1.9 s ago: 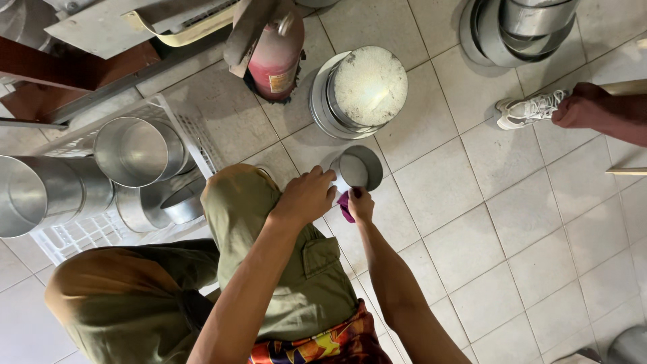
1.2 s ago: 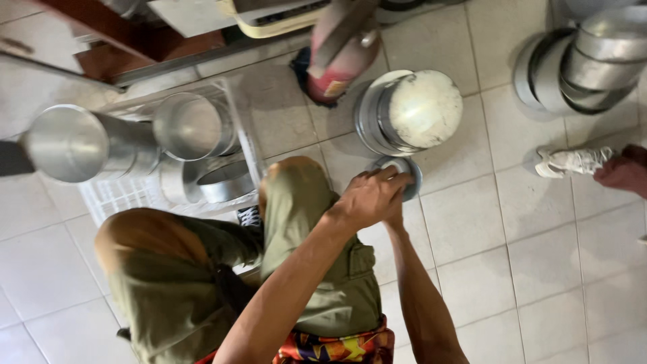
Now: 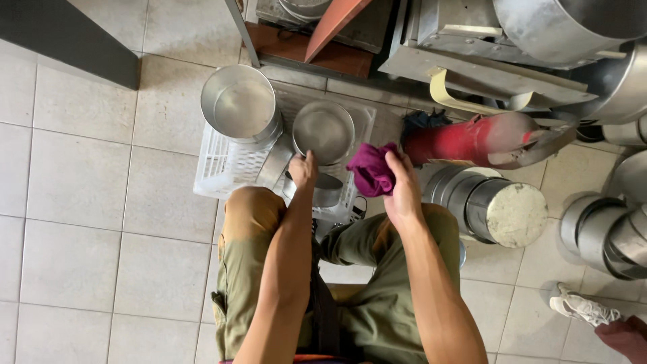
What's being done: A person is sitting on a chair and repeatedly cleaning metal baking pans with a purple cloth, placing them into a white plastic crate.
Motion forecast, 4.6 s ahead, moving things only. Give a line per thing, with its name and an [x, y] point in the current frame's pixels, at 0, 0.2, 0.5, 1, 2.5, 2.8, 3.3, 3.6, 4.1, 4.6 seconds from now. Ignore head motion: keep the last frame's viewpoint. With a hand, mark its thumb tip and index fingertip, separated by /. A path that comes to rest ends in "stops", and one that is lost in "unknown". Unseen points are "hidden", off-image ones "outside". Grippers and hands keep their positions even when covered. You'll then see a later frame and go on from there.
purple cloth: [372, 169] [394, 162] [406, 185] [345, 197] [338, 203] [335, 211] [337, 233] [347, 204] [343, 243] [339, 234]
deep round metal baking pan: [323, 132] [334, 135] [354, 174] [373, 209] [374, 202] [369, 209] [369, 227] [373, 220] [368, 204] [356, 195]
left hand: [307, 153]/[307, 152] [314, 148]/[304, 155] [327, 186]/[322, 150] [335, 217]/[341, 183] [321, 207]/[340, 174] [318, 211]/[343, 179] [325, 213]/[351, 187] [330, 223]/[346, 188] [322, 208]/[337, 175] [307, 215]/[312, 171]
right hand: [386, 150]/[386, 150] [424, 150]/[419, 147] [404, 211]/[418, 170] [336, 200]/[348, 180] [329, 204]/[337, 182] [335, 213]/[336, 194] [329, 234]/[327, 213] [356, 197]/[363, 179] [333, 261]/[327, 236] [338, 265]/[313, 224]

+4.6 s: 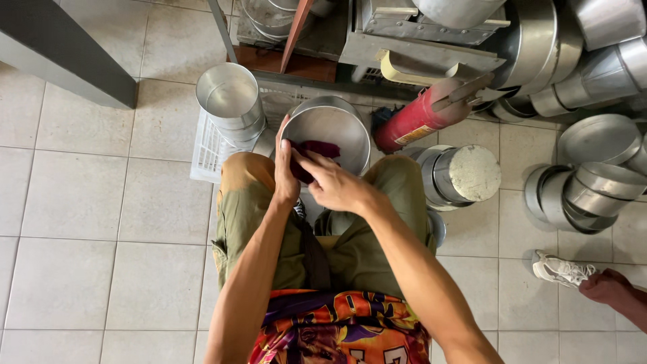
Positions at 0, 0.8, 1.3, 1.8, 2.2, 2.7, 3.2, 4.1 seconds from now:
purple cloth: [311, 158] [313, 162] [324, 153] [307, 158] [305, 136] [306, 146] [316, 175] [327, 170]
deep round metal baking pan: [326, 142] [323, 140] [334, 135] [335, 154] [331, 145] [334, 151] [332, 151] [330, 146]
left hand: [284, 140]/[285, 113] [274, 134]/[287, 109] [307, 143]/[290, 124] [295, 137]/[305, 113] [293, 138]/[295, 114] [291, 142]/[300, 115] [293, 142]/[300, 113] [296, 140]/[295, 110]
right hand: [314, 183]/[290, 154] [302, 178]/[298, 172] [305, 172]/[303, 151] [295, 157]/[299, 137] [289, 143]/[303, 124] [301, 138]/[306, 124] [313, 207]/[304, 174] [340, 172]/[329, 155]

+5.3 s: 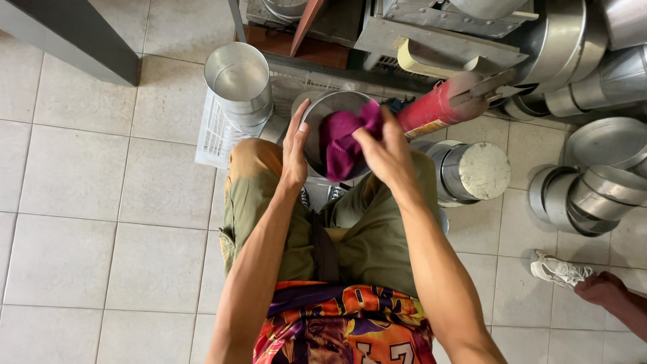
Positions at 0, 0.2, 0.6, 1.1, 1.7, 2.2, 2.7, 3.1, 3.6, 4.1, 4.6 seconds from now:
purple cloth: [346, 140] [357, 134] [325, 144] [327, 143] [333, 156] [342, 136] [341, 148] [330, 141] [330, 146] [347, 150] [356, 136]
left hand: [306, 125]/[308, 99] [306, 125]/[309, 99] [300, 128]/[302, 96] [302, 138]/[303, 105] [312, 137]/[318, 106] [303, 131]/[306, 100] [311, 136]/[311, 100] [301, 126]/[292, 95] [315, 138]/[290, 112] [327, 139]/[301, 109] [306, 127]/[286, 98]
right hand: [351, 129]/[359, 121] [366, 128]/[369, 109] [348, 154]/[339, 134] [318, 178]/[310, 173] [331, 186]/[333, 188] [309, 145]/[305, 113] [315, 206]/[311, 174] [340, 178]/[326, 167] [319, 196]/[319, 184] [322, 208]/[321, 180] [357, 169]/[350, 165]

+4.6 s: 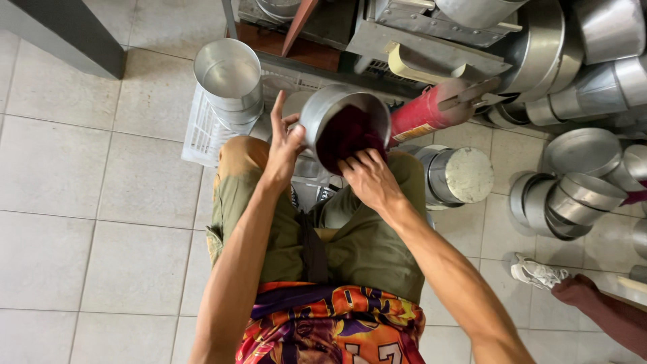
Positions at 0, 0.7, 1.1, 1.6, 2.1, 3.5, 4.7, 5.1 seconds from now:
purple cloth: [349, 136] [353, 110] [334, 145] [328, 124] [342, 123] [321, 148] [309, 165] [386, 142]
deep round metal baking pan: [345, 129] [342, 126] [333, 135] [331, 119] [339, 135] [334, 137] [326, 135] [341, 153]
left hand: [300, 125]/[280, 95] [322, 128]/[304, 95] [312, 130]/[276, 94] [309, 130]/[279, 93] [308, 128]/[300, 96] [307, 130]/[301, 104] [291, 112]/[292, 98] [275, 109]/[304, 103]
right hand: [349, 170]/[341, 165] [375, 161]/[367, 124] [321, 203]/[312, 172] [320, 166]/[306, 159] [361, 171]/[359, 141] [337, 160]/[328, 139] [298, 190]/[312, 179] [376, 169]/[383, 157]

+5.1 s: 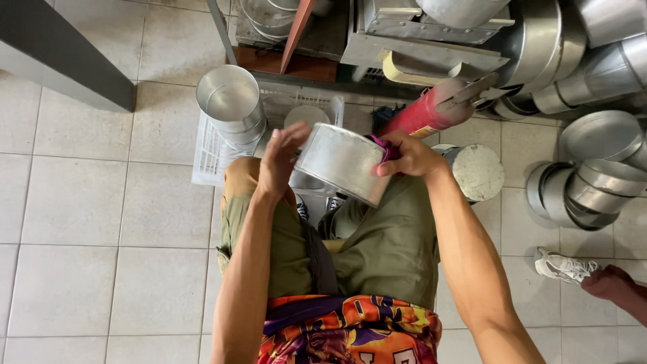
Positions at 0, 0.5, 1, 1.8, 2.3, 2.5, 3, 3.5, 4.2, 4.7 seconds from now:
purple cloth: [385, 150] [388, 117] [323, 153] [335, 144] [364, 145] [363, 151] [321, 164] [316, 168] [366, 154] [351, 164]
deep round metal baking pan: [342, 164] [336, 174] [330, 173] [331, 175] [326, 171] [333, 167] [324, 174] [321, 176] [324, 174] [330, 176]
left hand: [274, 129]/[302, 120] [304, 144]/[299, 168] [302, 151]/[304, 172] [304, 148]/[301, 176] [271, 147]/[275, 169] [296, 153]/[300, 143] [301, 152]/[304, 175] [298, 155]/[298, 180] [281, 146]/[285, 172] [315, 151]/[308, 169]
right hand: [377, 177]/[383, 165] [407, 103]/[398, 123] [305, 170]/[309, 146] [342, 145]/[333, 130] [357, 122]/[352, 135] [361, 140]/[361, 147] [304, 169]/[294, 152] [299, 183]/[302, 154] [369, 144]/[359, 131] [342, 146]/[351, 145]

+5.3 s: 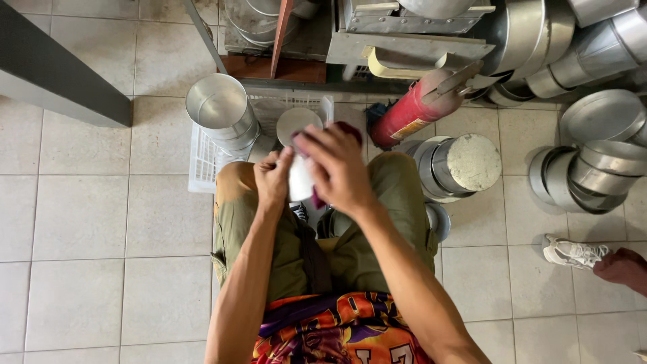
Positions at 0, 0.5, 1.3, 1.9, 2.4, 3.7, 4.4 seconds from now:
purple cloth: [336, 154] [354, 162] [325, 160] [358, 180] [351, 133] [366, 135] [304, 113]
deep round metal baking pan: [317, 174] [312, 171] [302, 180] [304, 164] [311, 173] [307, 150] [313, 156]
left hand: [291, 148]/[287, 173] [265, 147]/[274, 158] [261, 149]/[265, 177] [260, 143]/[271, 142] [265, 143]/[276, 163] [253, 141]/[276, 148] [270, 148]/[283, 152]
right hand: [309, 158]/[297, 140] [351, 131]/[346, 148] [305, 159]/[295, 137] [351, 141]/[337, 140] [352, 123]/[351, 121] [382, 112]/[375, 121] [304, 114]/[302, 98]

